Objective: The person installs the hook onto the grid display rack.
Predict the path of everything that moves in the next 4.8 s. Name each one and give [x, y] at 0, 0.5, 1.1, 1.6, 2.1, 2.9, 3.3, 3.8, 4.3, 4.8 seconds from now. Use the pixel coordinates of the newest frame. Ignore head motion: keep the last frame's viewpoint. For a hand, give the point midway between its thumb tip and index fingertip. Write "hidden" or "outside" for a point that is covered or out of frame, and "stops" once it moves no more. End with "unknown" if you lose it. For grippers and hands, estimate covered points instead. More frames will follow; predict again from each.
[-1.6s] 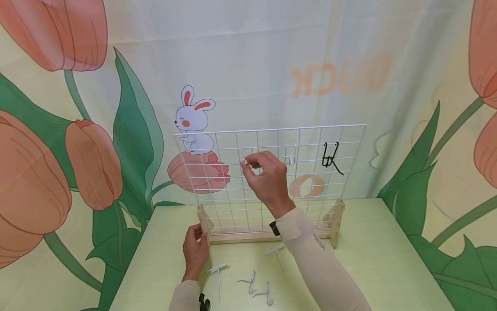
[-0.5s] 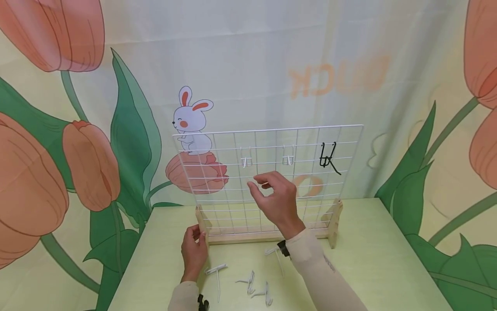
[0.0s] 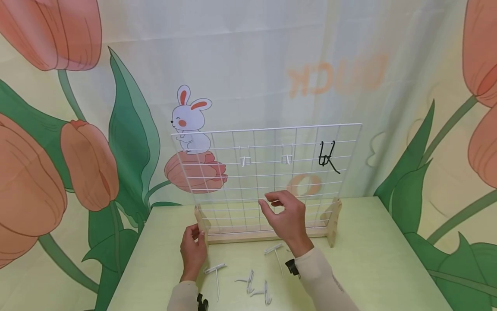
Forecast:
white wire hook: [274, 251] [274, 251] [274, 251] [271, 251] [270, 250] [272, 251] [271, 253] [271, 247] [265, 243] [260, 232]
right hand: [261, 196] [267, 214] [271, 234] [272, 245] [273, 248] [276, 247] [275, 244] [271, 237] [267, 231] [261, 220]

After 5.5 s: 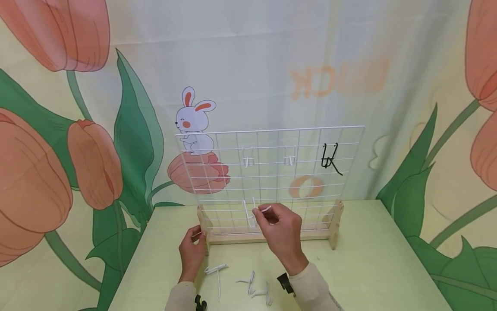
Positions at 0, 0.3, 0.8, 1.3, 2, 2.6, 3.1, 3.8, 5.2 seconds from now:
white wire hook: [252, 216] [248, 209] [238, 194] [226, 178] [212, 166] [206, 155] [206, 160] [206, 163] [207, 168]
right hand: [255, 206] [251, 199] [242, 187] [229, 173] [213, 161] [208, 155] [205, 157] [203, 164] [215, 191]

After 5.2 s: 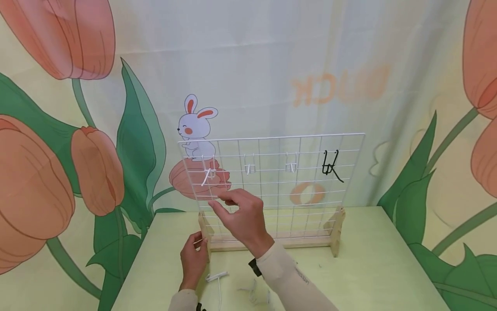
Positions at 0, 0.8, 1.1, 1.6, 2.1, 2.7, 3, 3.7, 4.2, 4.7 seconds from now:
right hand: [216, 196] [250, 242] [257, 256] [262, 278] [267, 290] [271, 289] [272, 284] [272, 277] [273, 283] [270, 290]

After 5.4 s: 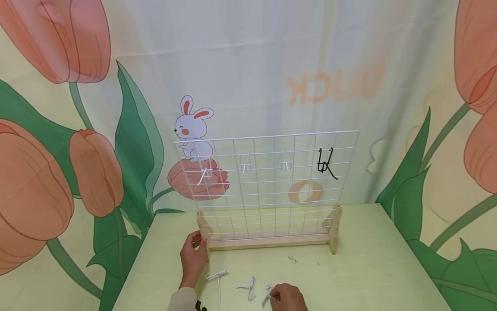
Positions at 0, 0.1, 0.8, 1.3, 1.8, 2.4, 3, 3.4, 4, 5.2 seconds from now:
white wire hook: [268, 295] [268, 295] [268, 295] [272, 285] [276, 271] [291, 247] [301, 218] [306, 194] [304, 188] [304, 191]
right hand: [269, 286] [269, 286] [268, 282] [272, 270] [277, 257] [289, 235] [298, 212] [303, 193] [301, 184] [299, 188]

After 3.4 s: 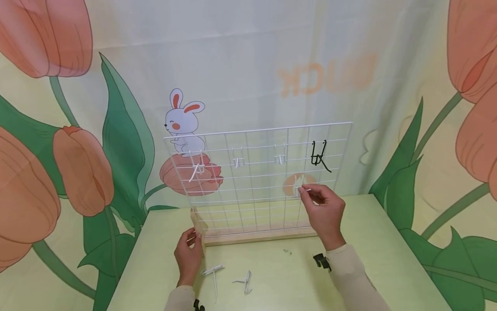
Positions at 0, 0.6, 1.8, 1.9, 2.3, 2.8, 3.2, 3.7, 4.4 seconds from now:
right hand: [297, 187] [295, 178] [293, 182] [293, 183] [293, 185] [294, 191] [293, 200] [283, 216] [265, 242]

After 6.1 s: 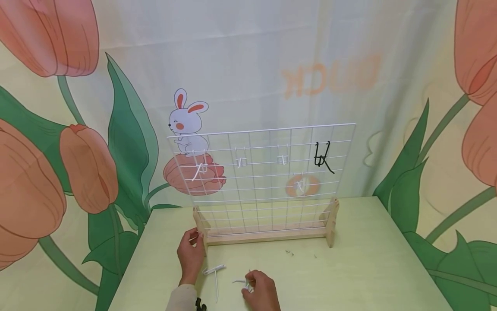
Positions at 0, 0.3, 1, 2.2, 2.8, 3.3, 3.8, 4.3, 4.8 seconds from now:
white wire hook: [247, 282] [247, 282] [250, 280] [249, 273] [250, 272] [251, 272] [251, 272] [251, 274] [252, 277]
right hand: [244, 274] [245, 274] [250, 273] [255, 257] [255, 262] [253, 266] [255, 265] [255, 263] [254, 259]

